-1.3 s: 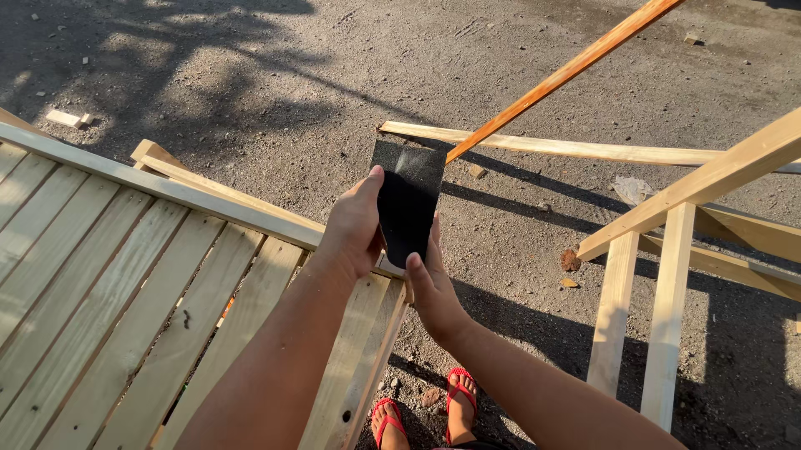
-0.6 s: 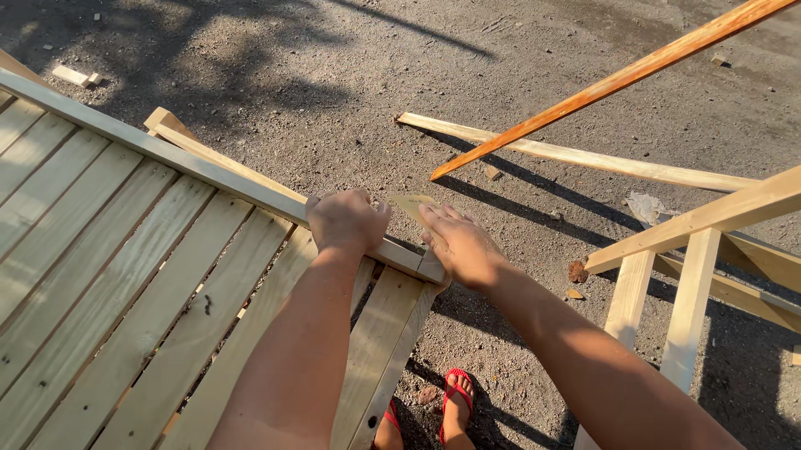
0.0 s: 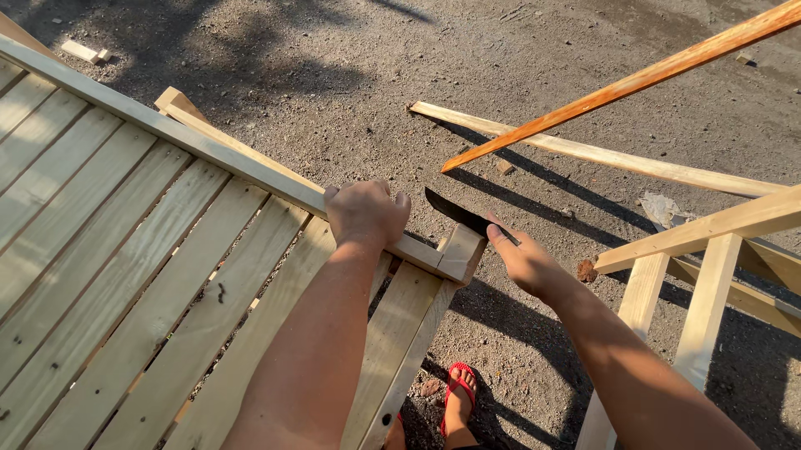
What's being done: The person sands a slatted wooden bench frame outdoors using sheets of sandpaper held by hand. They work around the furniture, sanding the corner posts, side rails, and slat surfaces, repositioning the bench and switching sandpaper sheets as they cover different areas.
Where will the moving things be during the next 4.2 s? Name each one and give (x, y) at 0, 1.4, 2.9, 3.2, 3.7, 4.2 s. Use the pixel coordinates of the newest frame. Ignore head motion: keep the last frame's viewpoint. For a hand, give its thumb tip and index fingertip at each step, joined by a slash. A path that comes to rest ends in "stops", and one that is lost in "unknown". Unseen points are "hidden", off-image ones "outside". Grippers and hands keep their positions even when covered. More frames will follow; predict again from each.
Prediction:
black and tan sandpaper sheet: (468, 217) (444, 212) (447, 219) (469, 229) (470, 234) (496, 215)
left hand: (404, 193)/(381, 202) (401, 197)/(386, 205) (389, 195)/(378, 203) (387, 188)/(381, 200) (396, 184)/(387, 197) (402, 184)/(387, 198)
right hand: (479, 218)/(474, 204) (473, 231)/(463, 212) (473, 232)/(454, 219) (486, 250)/(465, 228) (468, 262)/(472, 228) (485, 251)/(500, 220)

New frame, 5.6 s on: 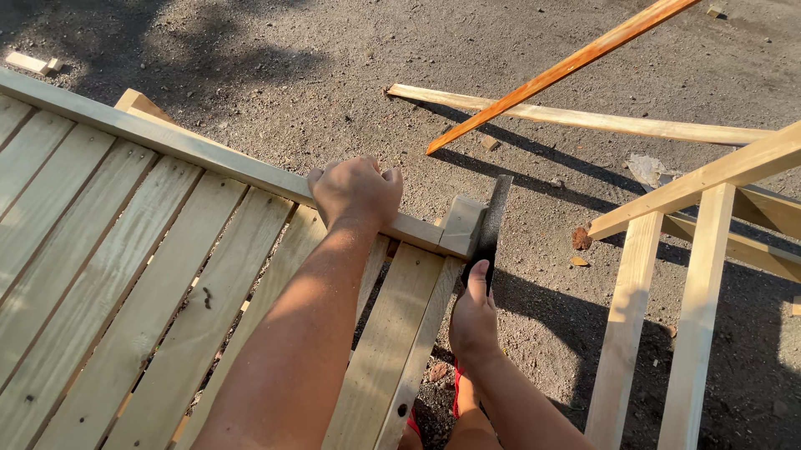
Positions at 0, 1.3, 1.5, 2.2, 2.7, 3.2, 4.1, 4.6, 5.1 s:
black and tan sandpaper sheet: (492, 228) (435, 195) (430, 212) (445, 191) (456, 190) (424, 198) (423, 227) (433, 237) (440, 239)
left hand: (394, 171)/(375, 185) (376, 153)/(371, 168) (375, 154)/(368, 168) (376, 155)/(370, 175) (371, 157)/(366, 177) (355, 157)/(351, 159) (403, 285)/(376, 270) (411, 297)/(381, 279) (470, 305)/(424, 293)
right hand: (489, 242)/(475, 242) (424, 252)/(429, 208) (424, 246)/(423, 202) (450, 222)/(444, 190) (474, 203)/(473, 202) (449, 227)/(439, 224) (439, 226)/(430, 243) (436, 235)/(422, 247) (461, 239)/(436, 245)

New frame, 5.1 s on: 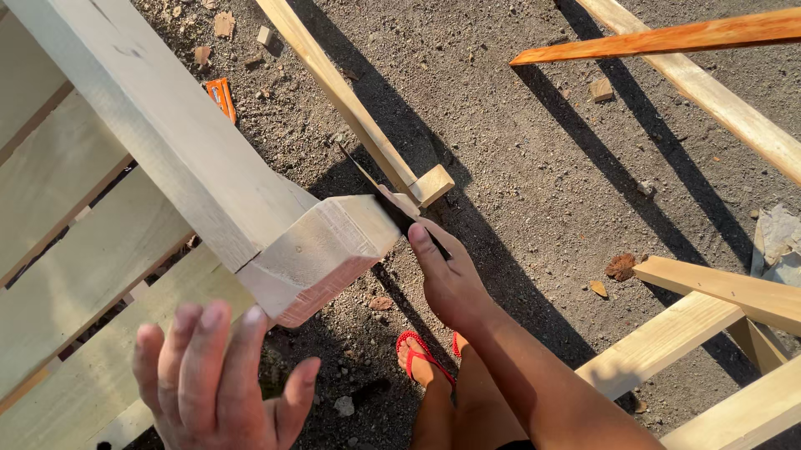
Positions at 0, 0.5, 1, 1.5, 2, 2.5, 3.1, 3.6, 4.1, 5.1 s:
black and tan sandpaper sheet: (393, 205) (408, 199) (396, 193) (404, 201) (380, 194) (398, 231) (382, 240) (442, 171) (421, 203) (401, 172)
left hand: (317, 347)/(255, 297) (349, 323)/(364, 272) (373, 282)/(384, 239) (374, 289)/(384, 243) (354, 355)/(372, 318) (201, 164)/(222, 82) (244, 140)/(256, 74) (246, 132)/(259, 71) (238, 129)/(253, 71) (254, 304)/(251, 210)
right hand: (412, 224)/(391, 207) (398, 188)/(388, 194) (399, 188)/(386, 197) (409, 203)/(396, 216) (402, 228)/(383, 205) (372, 255)/(411, 212) (367, 254)/(413, 203) (417, 192)/(397, 160) (413, 200)/(395, 187) (351, 245)/(390, 186)

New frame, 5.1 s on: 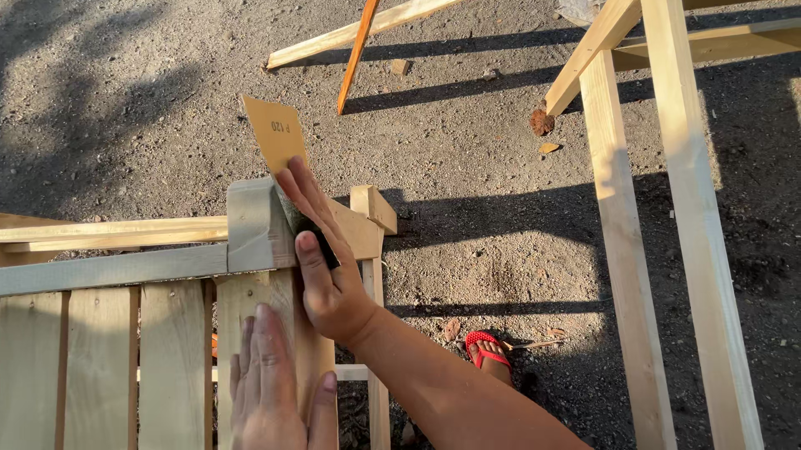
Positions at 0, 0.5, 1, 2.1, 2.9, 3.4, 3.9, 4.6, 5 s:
black and tan sandpaper sheet: (285, 169) (351, 211) (380, 241) (376, 224) (358, 209) (338, 188) (322, 190) (379, 230) (322, 201)
left hand: (317, 362)/(246, 301) (345, 388)/(322, 324) (229, 373)/(258, 332) (257, 374)/(296, 341) (355, 367)/(285, 308) (348, 360)/(276, 291) (342, 362)/(271, 293) (265, 379)/(189, 343) (332, 354)/(265, 321)
right hand: (311, 238)/(295, 188) (352, 235)/(350, 220) (374, 240)/(362, 255) (371, 225)/(354, 235) (351, 215)/(344, 229) (341, 214)/(333, 207) (325, 230)/(334, 197) (375, 226)/(360, 228) (327, 259)/(324, 215)

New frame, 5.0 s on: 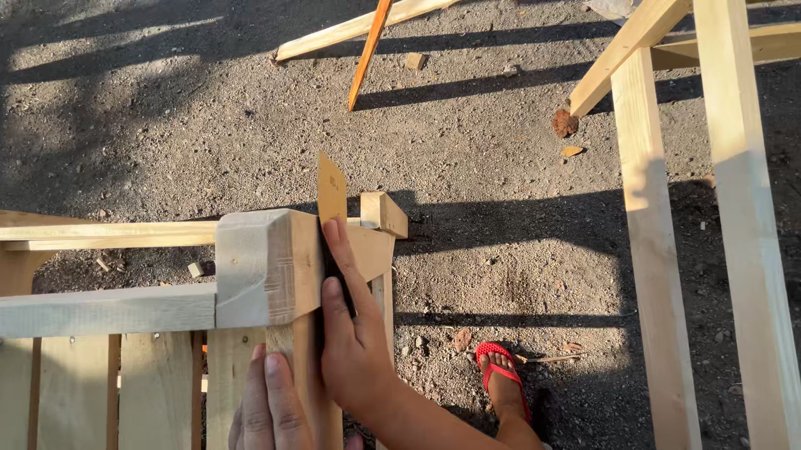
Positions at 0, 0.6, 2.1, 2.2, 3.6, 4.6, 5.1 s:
black and tan sandpaper sheet: (332, 219) (391, 241) (370, 210) (348, 248) (380, 235) (374, 241) (378, 254)
left hand: (339, 392)/(265, 356) (250, 413)/(181, 385) (373, 398)/(306, 312) (378, 395)/(310, 307) (379, 398)/(307, 313) (369, 419)/(300, 329) (324, 399)/(280, 357)
right hand: (336, 286)/(333, 234) (387, 239)/(372, 243) (379, 243)/(356, 227) (370, 302)/(355, 250) (353, 258)/(382, 171) (354, 289)/(389, 183) (358, 280)/(375, 209)

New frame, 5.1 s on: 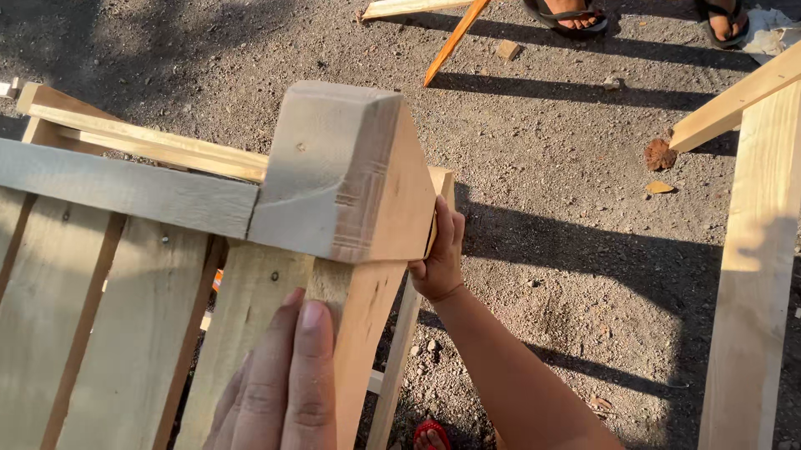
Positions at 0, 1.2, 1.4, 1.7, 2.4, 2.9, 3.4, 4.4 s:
black and tan sandpaper sheet: (432, 235) (455, 307) (476, 297) (445, 400) (436, 315) (430, 261) (414, 229) (406, 229)
left hand: (342, 384)/(306, 315) (398, 421)/(339, 301) (452, 429)/(440, 334) (505, 390)/(463, 315) (420, 253)/(401, 245) (444, 226)/(407, 217) (434, 211)/(387, 209) (428, 213)/(387, 212)
right hand: (403, 257)/(441, 184) (476, 286)/(476, 282) (472, 295)/(477, 288) (474, 303)/(480, 316) (492, 216)/(460, 159) (454, 194)/(432, 186) (423, 157)/(386, 137) (424, 150)/(369, 110)

